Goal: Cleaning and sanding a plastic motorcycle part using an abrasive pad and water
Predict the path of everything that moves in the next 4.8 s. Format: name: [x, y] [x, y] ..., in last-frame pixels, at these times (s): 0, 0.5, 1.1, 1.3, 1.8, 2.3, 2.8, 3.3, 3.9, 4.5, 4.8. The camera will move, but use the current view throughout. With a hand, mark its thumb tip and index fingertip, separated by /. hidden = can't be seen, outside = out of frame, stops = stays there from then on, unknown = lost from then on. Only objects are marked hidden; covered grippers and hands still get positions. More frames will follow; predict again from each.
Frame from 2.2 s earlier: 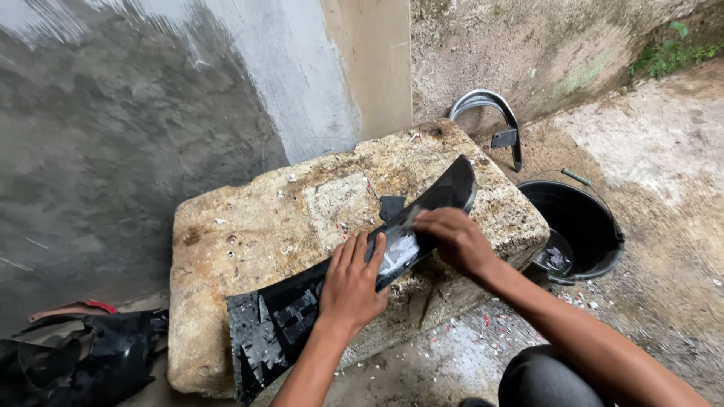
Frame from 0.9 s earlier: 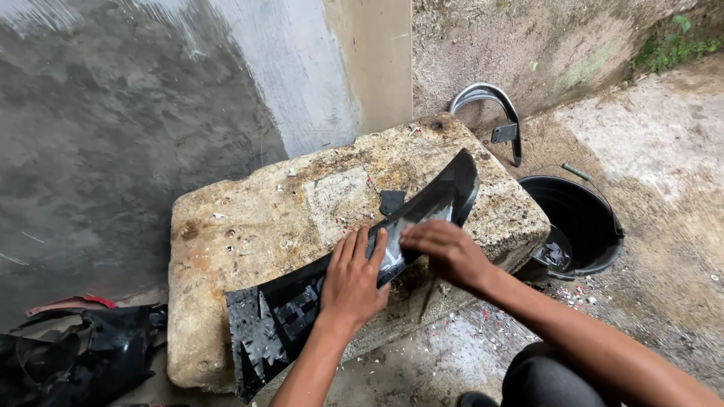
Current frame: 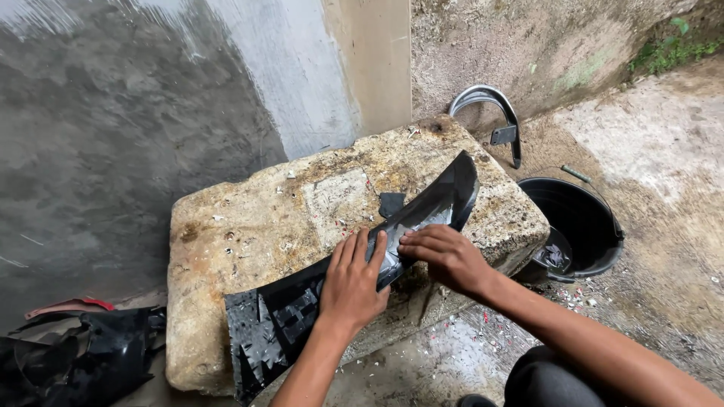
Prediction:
small gray sandpaper piece: [405, 237] [411, 229] [432, 203] [405, 239] [410, 233] [411, 232] [416, 220] [425, 207] [419, 217] [409, 235] [415, 229]
right hand: [419, 247]/[400, 250] [428, 238]/[411, 236] [442, 220]/[429, 213] [424, 247]/[399, 251] [426, 241]/[406, 242] [422, 240]/[408, 240] [431, 231]/[417, 228] [433, 221]/[421, 217] [433, 232]/[420, 225] [424, 245]/[405, 243] [430, 238]/[413, 234]

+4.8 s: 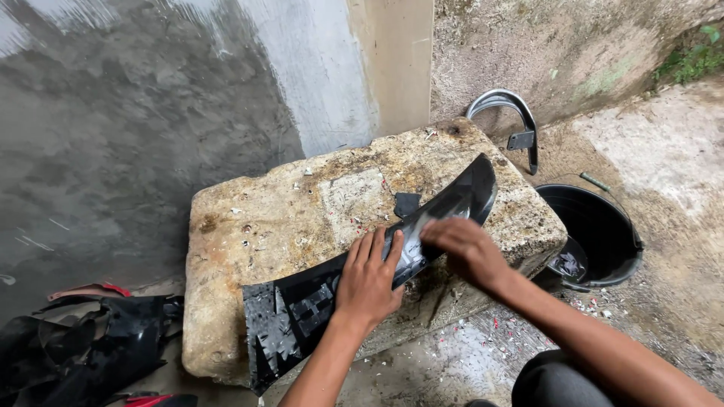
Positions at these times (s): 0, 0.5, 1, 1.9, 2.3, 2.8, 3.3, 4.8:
small gray sandpaper piece: [427, 230] [415, 238] [418, 237] [420, 234] [413, 237] [423, 224] [434, 209] [436, 210]
right hand: [442, 239]/[425, 234] [428, 253]/[408, 250] [436, 245]/[414, 246] [437, 242]/[418, 242] [432, 246]/[411, 247] [446, 237]/[426, 232] [444, 217]/[428, 215] [446, 216]/[428, 216]

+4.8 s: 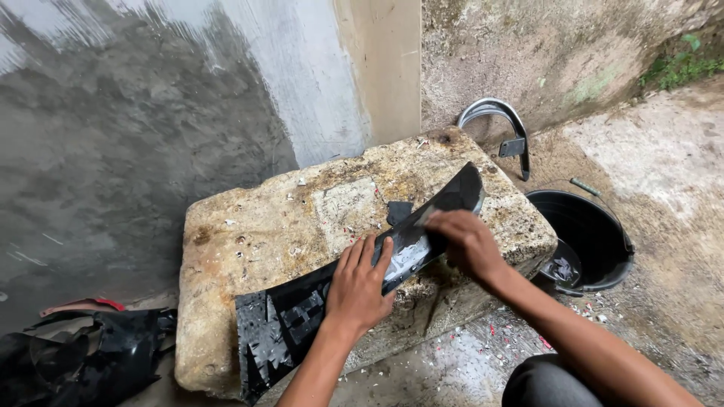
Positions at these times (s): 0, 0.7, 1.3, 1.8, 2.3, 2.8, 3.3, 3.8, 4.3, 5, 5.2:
small gray sandpaper piece: [430, 217] [428, 219] [433, 212] [418, 230] [411, 237] [419, 234] [432, 216] [436, 212] [441, 197] [422, 242] [427, 226]
right hand: [440, 223]/[422, 223] [442, 233]/[426, 228] [444, 228]/[432, 220] [430, 243]/[414, 237] [420, 255]/[406, 248] [430, 250]/[416, 241] [443, 230]/[433, 224] [447, 225]/[433, 219] [463, 222]/[441, 194] [405, 269]/[413, 240] [412, 250]/[421, 225]

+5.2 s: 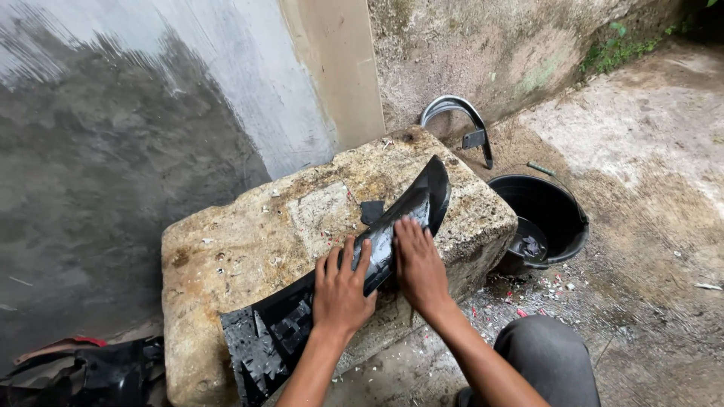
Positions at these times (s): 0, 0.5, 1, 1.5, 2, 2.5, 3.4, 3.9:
small gray sandpaper piece: [404, 219] [409, 208] [414, 202] [415, 205] [406, 209] [398, 218] [400, 217] [386, 231]
right hand: [393, 243]/[399, 219] [402, 229]/[403, 207] [408, 220]/[408, 202] [408, 225]/[408, 206] [408, 233]/[403, 206] [402, 247]/[395, 216] [406, 246]/[399, 212] [394, 264]/[383, 230]

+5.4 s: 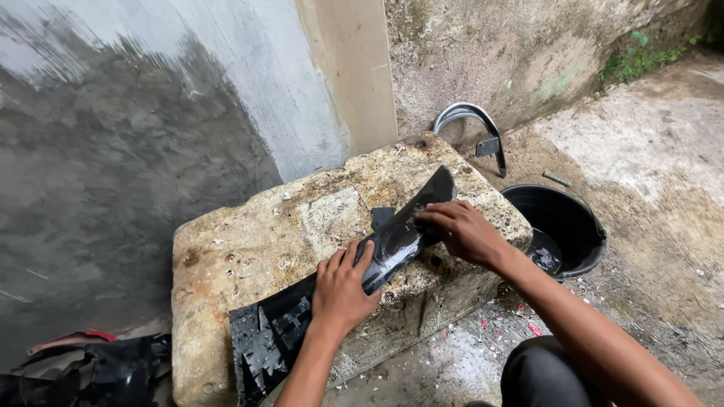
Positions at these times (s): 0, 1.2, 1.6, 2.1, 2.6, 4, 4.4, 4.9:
small gray sandpaper piece: [421, 216] [425, 211] [420, 217] [425, 211] [419, 219] [402, 242] [406, 240] [407, 236]
right hand: [445, 230]/[422, 217] [434, 221]/[419, 211] [426, 228]/[415, 219] [430, 223]/[419, 215] [425, 232]/[414, 224] [413, 249]/[399, 251] [414, 250]/[404, 248] [421, 242]/[404, 245]

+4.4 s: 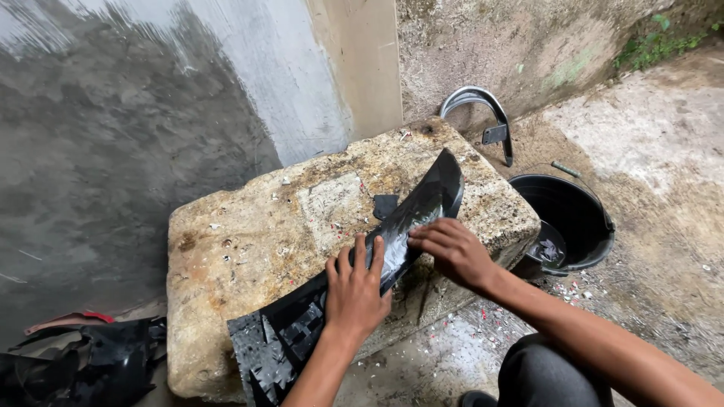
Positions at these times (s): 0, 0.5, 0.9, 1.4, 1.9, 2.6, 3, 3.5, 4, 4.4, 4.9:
small gray sandpaper piece: [413, 234] [414, 230] [418, 227] [431, 204] [430, 203] [421, 218] [412, 232] [418, 227] [425, 211] [418, 223] [429, 202]
right hand: [421, 245]/[411, 243] [429, 237]/[411, 239] [430, 238]/[417, 237] [444, 216]/[430, 212] [446, 217]/[427, 211] [440, 225]/[420, 223] [420, 253]/[405, 240] [421, 244]/[411, 233] [431, 221]/[422, 215] [430, 234]/[416, 229] [433, 211]/[426, 206]

